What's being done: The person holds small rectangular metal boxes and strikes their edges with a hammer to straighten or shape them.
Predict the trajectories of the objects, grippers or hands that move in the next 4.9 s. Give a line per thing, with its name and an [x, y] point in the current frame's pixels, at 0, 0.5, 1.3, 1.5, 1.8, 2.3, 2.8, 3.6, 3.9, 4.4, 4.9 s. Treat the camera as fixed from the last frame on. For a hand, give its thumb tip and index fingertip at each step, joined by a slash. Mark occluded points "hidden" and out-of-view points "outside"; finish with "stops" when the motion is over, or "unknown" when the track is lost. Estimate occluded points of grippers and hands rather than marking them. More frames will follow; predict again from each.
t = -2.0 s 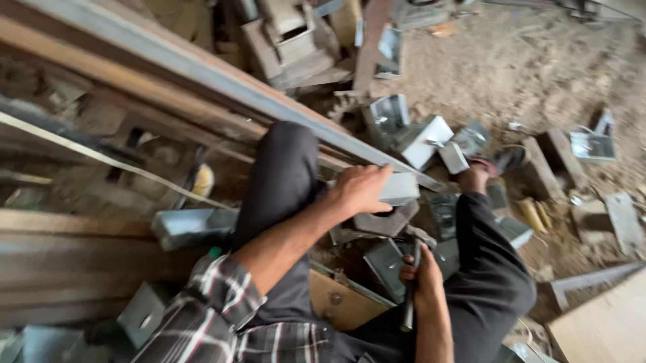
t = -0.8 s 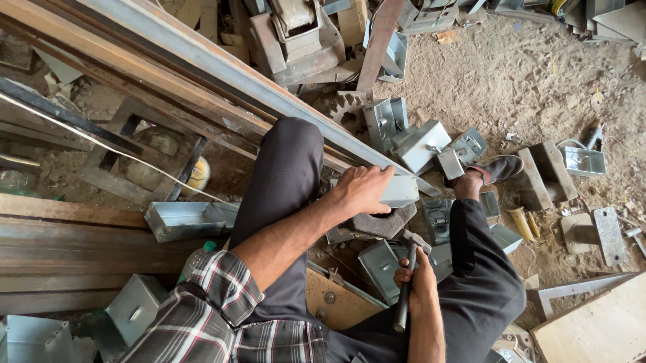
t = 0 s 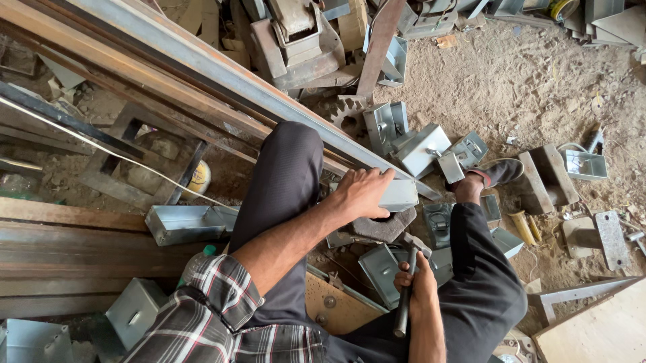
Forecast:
hammer: [410, 276] [409, 276] [409, 276] [410, 277] [427, 253] [430, 226] [433, 229] [435, 212] [436, 220] [418, 283] [405, 274]
left hand: [384, 215]/[384, 170] [383, 215]/[383, 174] [383, 215]/[382, 172] [384, 218]/[383, 173] [368, 212]/[375, 180] [376, 213]/[385, 178] [372, 210]/[383, 182] [373, 207]/[381, 183] [373, 211]/[382, 182] [371, 211]/[382, 177] [378, 219]/[378, 177]
right hand: [422, 255]/[410, 261] [421, 253]/[410, 260] [421, 252]/[409, 263] [423, 255]/[413, 257] [430, 243]/[443, 229] [425, 228]/[443, 209] [426, 234]/[447, 218] [430, 218]/[448, 198] [430, 223]/[447, 207] [428, 263]/[422, 266] [412, 253]/[408, 262]

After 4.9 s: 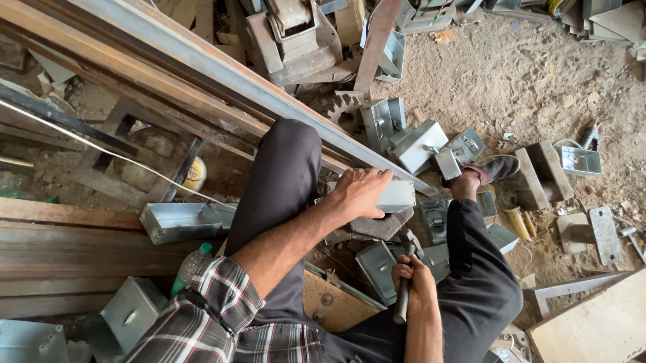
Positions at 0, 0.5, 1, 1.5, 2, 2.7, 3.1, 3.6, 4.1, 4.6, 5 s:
rectangular galvanized metal box: [382, 197] [374, 221] [396, 182] [404, 176] [394, 187] [376, 188] [392, 187] [391, 185] [389, 187] [396, 186] [401, 186]
hammer: [406, 272] [408, 275] [410, 270] [408, 270] [409, 266] [388, 268] [388, 271] [390, 268] [393, 272] [403, 267] [407, 265]
left hand: [379, 217]/[379, 175] [386, 242]/[372, 194] [406, 208]/[380, 145] [414, 211]/[389, 143] [408, 217]/[375, 157] [396, 208]/[374, 170] [407, 218]/[379, 164] [407, 217]/[380, 161] [405, 218]/[376, 165] [406, 213]/[376, 163] [411, 212]/[379, 158]
right hand: [413, 251]/[408, 259] [416, 252]/[410, 260] [416, 251]/[411, 258] [415, 252]/[409, 259] [420, 250]/[411, 257] [394, 249]/[389, 253] [401, 252]/[398, 250] [401, 249]/[399, 248] [405, 252]/[402, 250] [410, 246]/[406, 248] [412, 245]/[407, 255]

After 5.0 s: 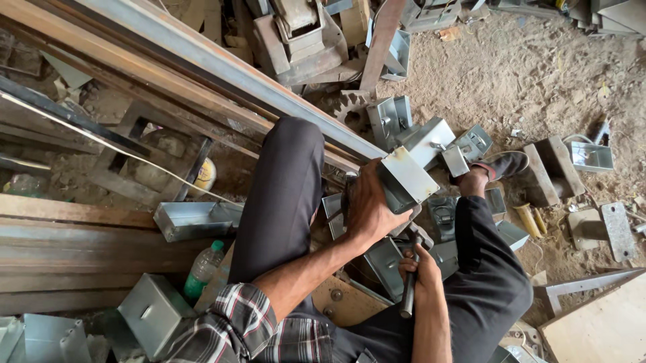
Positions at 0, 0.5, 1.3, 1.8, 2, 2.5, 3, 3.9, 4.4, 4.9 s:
rectangular galvanized metal box: [402, 184] [397, 186] [391, 186] [393, 185] [392, 185] [384, 183] [390, 184] [390, 177] stops
hammer: [413, 263] [427, 259] [471, 238] [464, 236] [432, 241] [428, 246] [427, 258] [415, 264] stops
left hand: [413, 210]/[379, 156] [408, 208]/[372, 161] [408, 207]/[367, 161] [406, 206]/[366, 161] [405, 208]/[368, 161] [398, 205]/[359, 161] [403, 212]/[360, 162] [398, 204]/[365, 155] [403, 207]/[366, 156] [404, 206]/[365, 156]
right hand: [417, 243]/[412, 253] [433, 247]/[445, 233] [457, 245]/[485, 224] [452, 248]/[480, 228] [424, 253]/[443, 222] [418, 258]/[440, 237] [441, 244]/[422, 234] [422, 250]/[413, 248] stops

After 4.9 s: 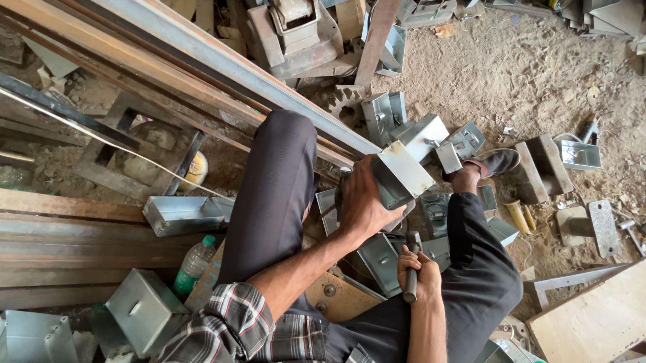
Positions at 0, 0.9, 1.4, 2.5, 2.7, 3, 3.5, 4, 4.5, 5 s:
rectangular galvanized metal box: [399, 177] [399, 178] [401, 177] [403, 177] [402, 177] [403, 177] [403, 178] [383, 176] [374, 176] [379, 183]
left hand: [407, 205]/[371, 153] [409, 205]/[373, 153] [408, 206]/[375, 154] [409, 205]/[377, 154] [409, 206]/[377, 153] [410, 207]/[378, 153] [411, 208]/[377, 156] [392, 178]/[342, 156] [383, 171]/[334, 159] [383, 176]/[382, 155]

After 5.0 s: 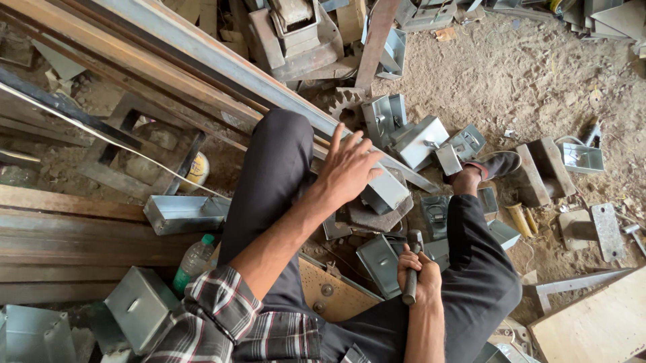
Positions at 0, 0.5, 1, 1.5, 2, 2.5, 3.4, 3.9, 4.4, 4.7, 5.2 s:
hammer: [412, 265] [410, 264] [422, 251] [407, 225] [439, 219] [444, 207] [412, 262] stops
left hand: [380, 175]/[378, 154] [378, 172]/[365, 163] [383, 163]/[385, 149] [383, 166]/[383, 146] [378, 165]/[378, 146] [383, 165]/[379, 143] [396, 164]/[372, 131] [397, 176]/[375, 139] stops
right hand: [419, 249]/[408, 243] [418, 248]/[406, 243] [425, 240]/[420, 234] [404, 228]/[418, 207] [424, 216]/[443, 203] [429, 204]/[440, 194] [417, 244]/[407, 245] stops

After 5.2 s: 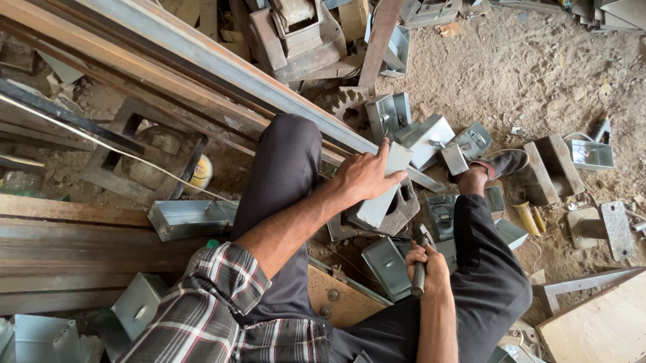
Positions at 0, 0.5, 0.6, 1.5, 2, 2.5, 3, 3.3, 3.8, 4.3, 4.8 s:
left hand: [403, 174]/[380, 139] [402, 173]/[380, 139] [401, 174]/[379, 139] [403, 200]/[383, 164] [405, 201]/[385, 160] [403, 204]/[385, 163] [412, 184]/[390, 158] [407, 175]/[389, 159] [406, 174]/[385, 156] [402, 172]/[385, 156] [402, 171]/[384, 154]

